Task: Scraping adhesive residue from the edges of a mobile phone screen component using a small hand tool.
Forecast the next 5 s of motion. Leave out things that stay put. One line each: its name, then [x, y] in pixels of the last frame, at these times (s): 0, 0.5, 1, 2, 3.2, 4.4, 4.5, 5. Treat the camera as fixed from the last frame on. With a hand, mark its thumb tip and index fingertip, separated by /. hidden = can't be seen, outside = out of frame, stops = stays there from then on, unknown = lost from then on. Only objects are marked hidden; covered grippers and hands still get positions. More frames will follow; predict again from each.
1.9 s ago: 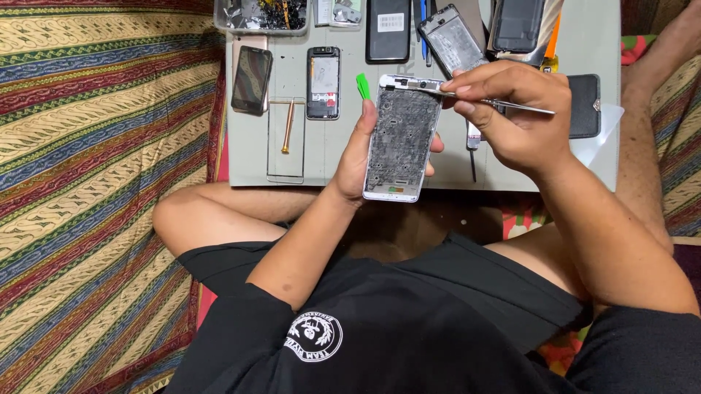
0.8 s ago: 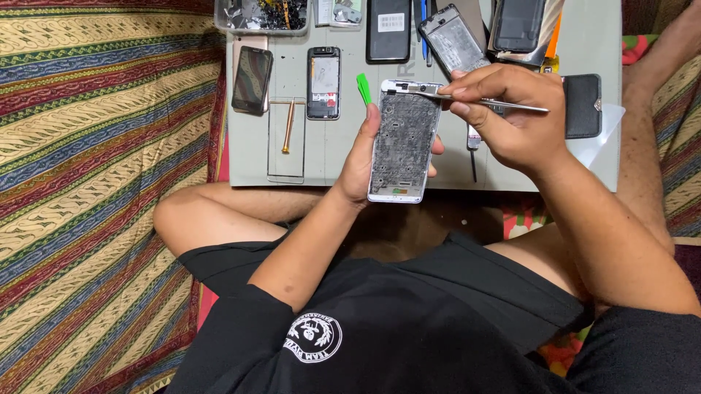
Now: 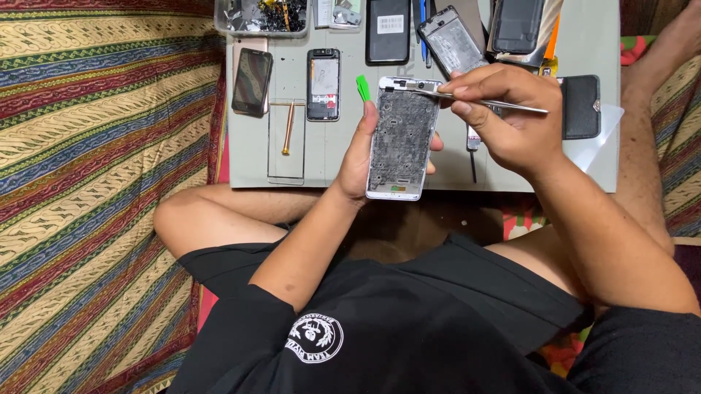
white phone screen frame: [403, 139] [405, 140] [424, 131] [415, 137] stops
metal tweezers: [480, 101] [478, 104] [490, 101] [443, 139] [443, 139] [443, 137] stops
left hand: [364, 104]/[422, 106] [367, 106]/[423, 108] [404, 168]/[415, 70] [395, 173]/[415, 90] stops
right hand: [451, 109]/[467, 103] [449, 109]/[458, 103] [457, 109]/[474, 98] [412, 142]/[418, 138] [414, 144]/[418, 137] [414, 148]/[419, 136] stops

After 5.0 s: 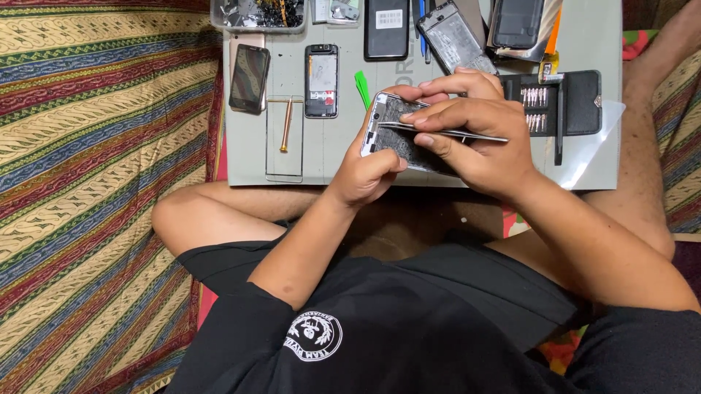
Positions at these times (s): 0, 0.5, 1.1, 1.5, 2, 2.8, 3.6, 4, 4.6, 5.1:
white phone screen frame: [414, 136] [415, 136] [415, 131] [402, 139] [399, 137] [380, 118] [378, 115] [371, 110] [370, 109] [372, 115]
metal tweezers: [442, 131] [442, 130] [457, 116] [468, 99] [464, 95] [456, 109] [493, 80] [493, 93] [485, 112] [478, 117]
left hand: [394, 170]/[415, 91] [391, 171]/[415, 90] [393, 153]/[414, 85] [371, 123]/[413, 90] [370, 124]/[402, 86] [313, 91]/[370, 66] [398, 155]/[377, 78] [393, 148]/[370, 74] [394, 147]/[367, 72] [396, 151]/[372, 80]
right hand: [415, 143]/[419, 130] [415, 144]/[420, 130] [428, 127]/[434, 117] [437, 105]/[442, 94] [441, 104]/[445, 91] [427, 119]/[429, 118] [471, 77]/[457, 66] [470, 89]/[461, 76] [461, 100]/[459, 85] [455, 99]/[450, 85]

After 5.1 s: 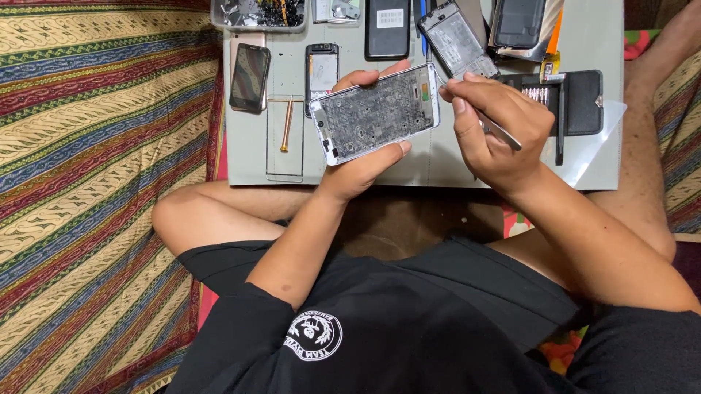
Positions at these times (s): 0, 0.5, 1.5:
white phone screen frame: [375, 114] [373, 113] [409, 84]
metal tweezers: [482, 116] [480, 116] [452, 96]
left hand: [399, 150]/[375, 78] [397, 149]/[373, 79] [377, 139]/[374, 110]
right hand: [458, 98]/[454, 84] [452, 102]/[447, 91] [444, 118]/[437, 58]

